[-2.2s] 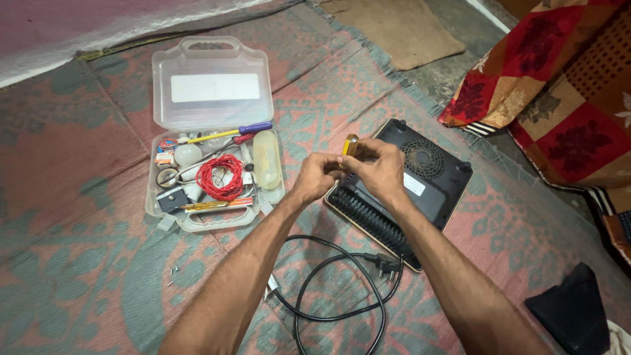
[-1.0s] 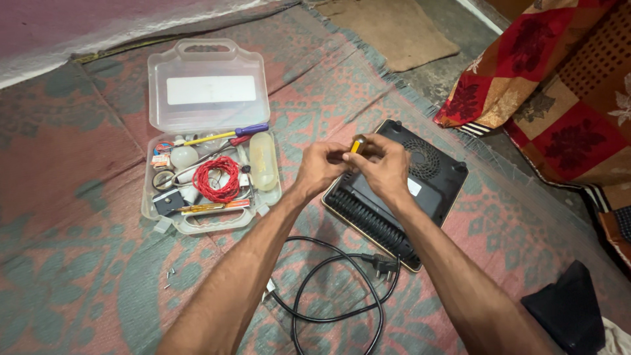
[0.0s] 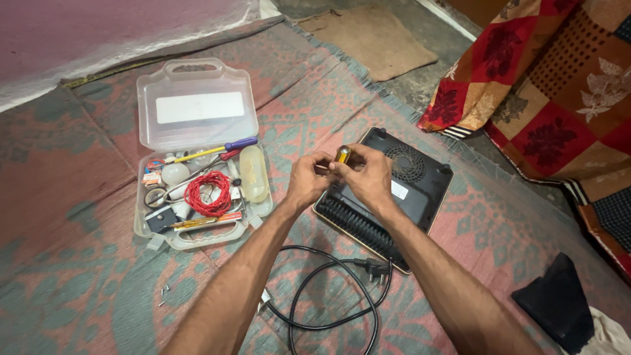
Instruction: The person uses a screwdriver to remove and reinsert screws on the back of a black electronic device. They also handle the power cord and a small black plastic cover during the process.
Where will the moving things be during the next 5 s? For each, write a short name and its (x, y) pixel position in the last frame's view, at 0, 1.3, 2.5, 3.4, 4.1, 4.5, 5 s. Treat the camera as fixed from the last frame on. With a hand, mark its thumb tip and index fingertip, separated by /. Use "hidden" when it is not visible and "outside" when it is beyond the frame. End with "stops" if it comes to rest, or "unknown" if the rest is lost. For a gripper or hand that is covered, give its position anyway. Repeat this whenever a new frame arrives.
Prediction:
yellow-handled screwdriver: (341, 159) (340, 158) (337, 160) (339, 163) (344, 160) (334, 160) (330, 167)
left hand: (339, 173)/(337, 165) (338, 173)/(342, 167) (336, 177)/(336, 166) (331, 176)/(335, 169) (335, 182)/(338, 179) (331, 178)/(329, 173) (327, 191)/(331, 184)
right hand: (334, 164)/(340, 151) (334, 166)/(331, 142) (330, 172)/(338, 156) (328, 174)/(332, 160) (338, 171)/(335, 152) (331, 181)/(336, 172) (327, 180)/(328, 170)

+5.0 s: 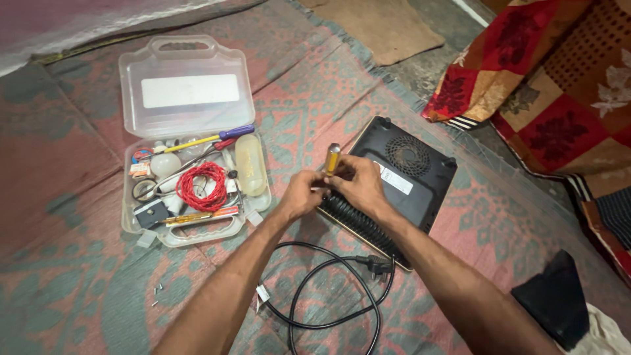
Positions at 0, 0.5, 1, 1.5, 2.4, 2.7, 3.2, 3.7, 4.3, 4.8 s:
yellow-handled screwdriver: (331, 166) (345, 172) (338, 160) (333, 167) (345, 161) (346, 160) (357, 155) (394, 155) (383, 163) (352, 164)
small silver screw: hidden hidden hidden hidden hidden hidden hidden hidden (317, 193) (284, 199)
left hand: (326, 189)/(330, 181) (337, 191)/(332, 179) (329, 189)/(331, 181) (325, 191)/(328, 182) (328, 192)/(331, 183) (329, 190)/(331, 182) (332, 188)/(334, 181) (311, 178)/(329, 183) (311, 192)/(317, 188) (277, 197)/(282, 190)
right hand: (328, 179)/(329, 168) (326, 181)/(329, 174) (331, 180)/(332, 169) (324, 184)/(330, 174) (334, 180)/(336, 168) (335, 180)/(336, 167) (341, 174)/(343, 162) (380, 162)/(380, 156) (372, 166)/(373, 162) (342, 170)/(343, 166)

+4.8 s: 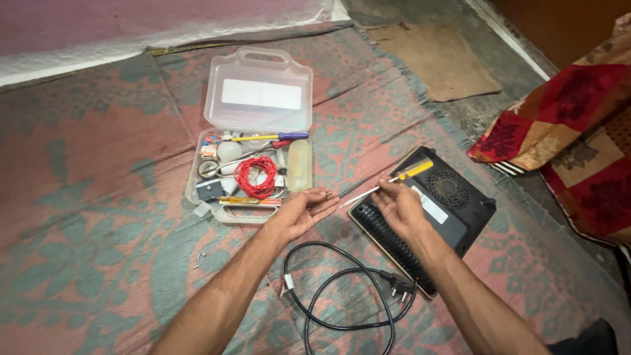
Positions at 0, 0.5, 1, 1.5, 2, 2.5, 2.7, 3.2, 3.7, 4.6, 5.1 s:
yellow-handled screwdriver: (394, 178) (329, 185) (258, 204) (217, 226) (215, 232) (229, 231) (241, 226) (317, 204) (383, 206) (416, 223) (410, 238)
small silver screw: (328, 196) (295, 197) (226, 226) (182, 253) hidden hidden hidden (205, 270) stops
left hand: (321, 195)/(326, 190) (275, 190)/(293, 191) (209, 227)/(224, 223) (173, 254)/(187, 248) (179, 259)/(190, 257) (184, 250)/(194, 250) (197, 241)/(207, 240) (283, 212)/(293, 215) (346, 205)/(355, 207) (366, 198)/(357, 193) (378, 204)/(363, 199)
right hand: (384, 182)/(385, 179) (325, 187)/(319, 184) (252, 213)/(248, 210) (213, 236)/(209, 233) (211, 246)/(207, 243) (224, 243)/(222, 240) (237, 238)/(233, 235) (312, 213)/(309, 208) (377, 211)/(374, 207) (393, 248)/(421, 229) (395, 257)/(415, 240)

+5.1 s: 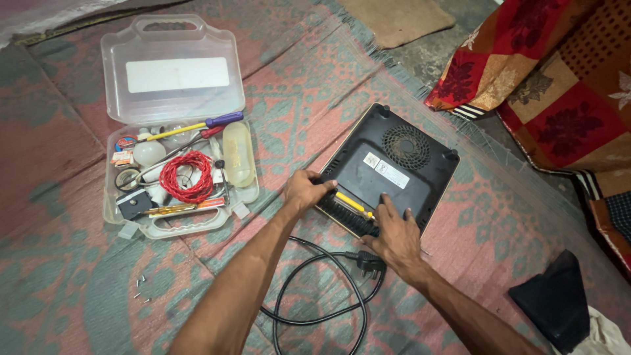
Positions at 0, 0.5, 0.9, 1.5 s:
yellow-handled screwdriver: (373, 217) (405, 214) (397, 222) (421, 286)
black induction cooktop: (384, 179) (387, 167) (395, 168) (395, 168)
black power cord with plug: (321, 292) (321, 292) (353, 300) (358, 304)
left hand: (335, 184)/(318, 180) (348, 217)/(333, 211) (342, 229)/(336, 235) (352, 262)/(350, 256)
right hand: (360, 240)/(378, 218) (404, 234)/(409, 213) (389, 229)/(409, 226) (401, 306)/(422, 324)

